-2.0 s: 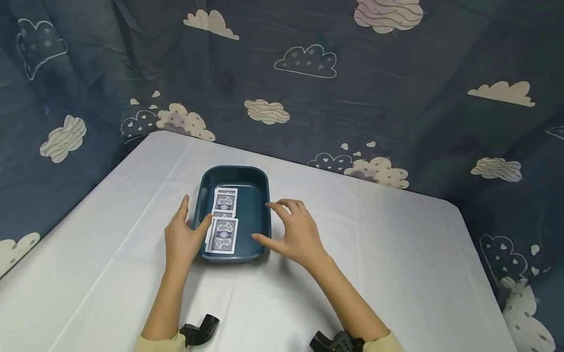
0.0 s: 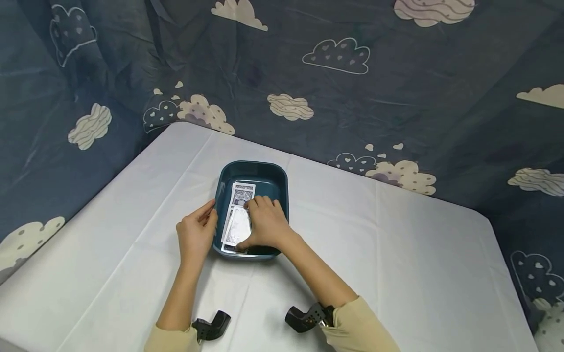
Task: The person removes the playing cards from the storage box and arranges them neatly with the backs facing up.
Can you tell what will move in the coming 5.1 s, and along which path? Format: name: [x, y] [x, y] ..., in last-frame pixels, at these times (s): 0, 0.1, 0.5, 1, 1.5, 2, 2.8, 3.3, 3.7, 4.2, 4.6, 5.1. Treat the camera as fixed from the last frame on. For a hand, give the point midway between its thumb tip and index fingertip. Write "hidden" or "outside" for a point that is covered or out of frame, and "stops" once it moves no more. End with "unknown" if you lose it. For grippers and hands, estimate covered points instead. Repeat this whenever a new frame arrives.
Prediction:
blue-backed playing card: [238, 227] [242, 220] [280, 205] [311, 226] [308, 222] stops
blue-backed playing card: hidden hidden [238, 235] [238, 235] [238, 235] [236, 235] [240, 226] [292, 200] [312, 250] [298, 266] stops
right hand: [251, 226] [253, 220] [290, 208] [320, 226] [307, 199] [245, 232] [249, 225] [298, 204] [317, 248] [302, 266] [306, 255] [261, 220]

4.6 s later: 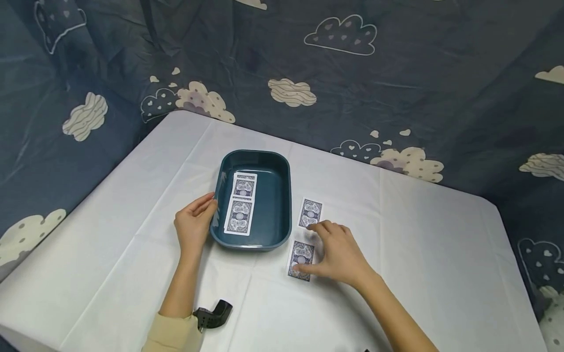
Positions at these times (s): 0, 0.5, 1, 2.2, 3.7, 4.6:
blue-backed playing card: [239, 216] [239, 216] [237, 217] [311, 176] [338, 223] [338, 223]
right hand: [309, 247] [263, 212] [245, 215] [321, 179] [330, 202] [247, 219]

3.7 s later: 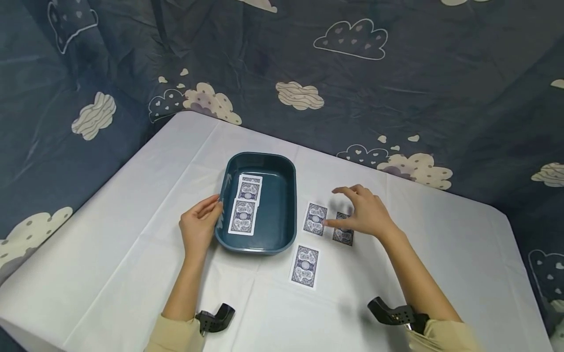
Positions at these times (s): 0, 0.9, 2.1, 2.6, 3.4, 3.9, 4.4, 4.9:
blue-backed playing card: [243, 217] [242, 219] [244, 224] [248, 217] [288, 194] [338, 229] [341, 270] [337, 273]
right hand: [336, 207] [252, 221] [254, 222] [258, 216] [298, 195] [347, 231] [348, 268] [343, 271]

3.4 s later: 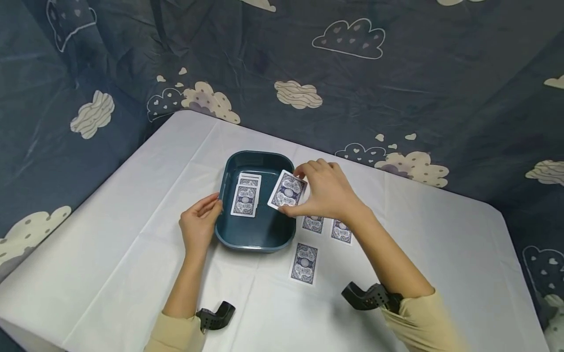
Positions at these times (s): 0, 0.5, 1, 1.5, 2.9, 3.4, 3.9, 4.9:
blue-backed playing card: [287, 192] [338, 226] [341, 267] [337, 270] hidden hidden [333, 269] [333, 269]
blue-backed playing card: [244, 200] [244, 200] [244, 200] [244, 200] [244, 200] [243, 201] [260, 190] [376, 230]
right hand: [297, 193] [345, 228] [347, 265] [342, 268] [257, 201] [255, 204] [271, 192] [381, 232]

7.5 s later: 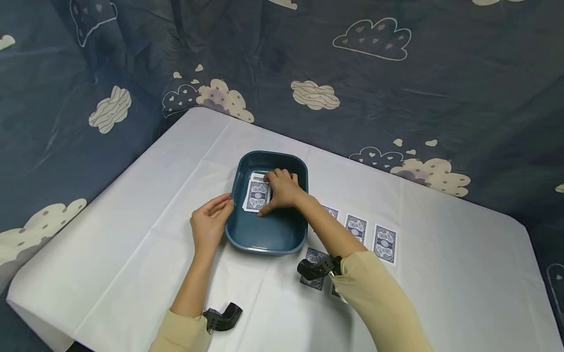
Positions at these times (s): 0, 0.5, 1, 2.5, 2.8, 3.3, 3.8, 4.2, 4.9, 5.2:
blue-backed playing card: [257, 196] [259, 193] [310, 196] [389, 291] stops
blue-backed playing card: hidden hidden [261, 196] [261, 196] [261, 196] [261, 196] [258, 196] [259, 194] [358, 195] [404, 232]
right hand: [269, 196] [270, 194] [321, 200] [394, 284] [380, 241] [291, 194] [270, 197] [271, 193] [368, 200] [412, 235]

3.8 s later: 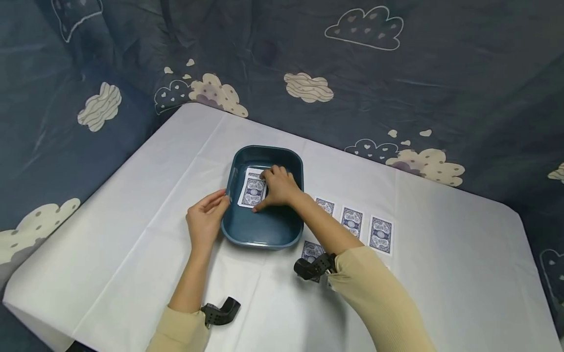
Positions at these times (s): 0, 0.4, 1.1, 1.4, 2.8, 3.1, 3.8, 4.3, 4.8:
blue-backed playing card: [253, 192] [254, 189] [353, 188] [399, 224] [414, 248] stops
blue-backed playing card: hidden hidden [253, 192] [253, 192] [253, 192] [253, 192] [251, 194] [253, 193] [320, 191]
right hand: [266, 192] [266, 188] [363, 193] [407, 226] [377, 201] [303, 191] [263, 194] [264, 191] [332, 195]

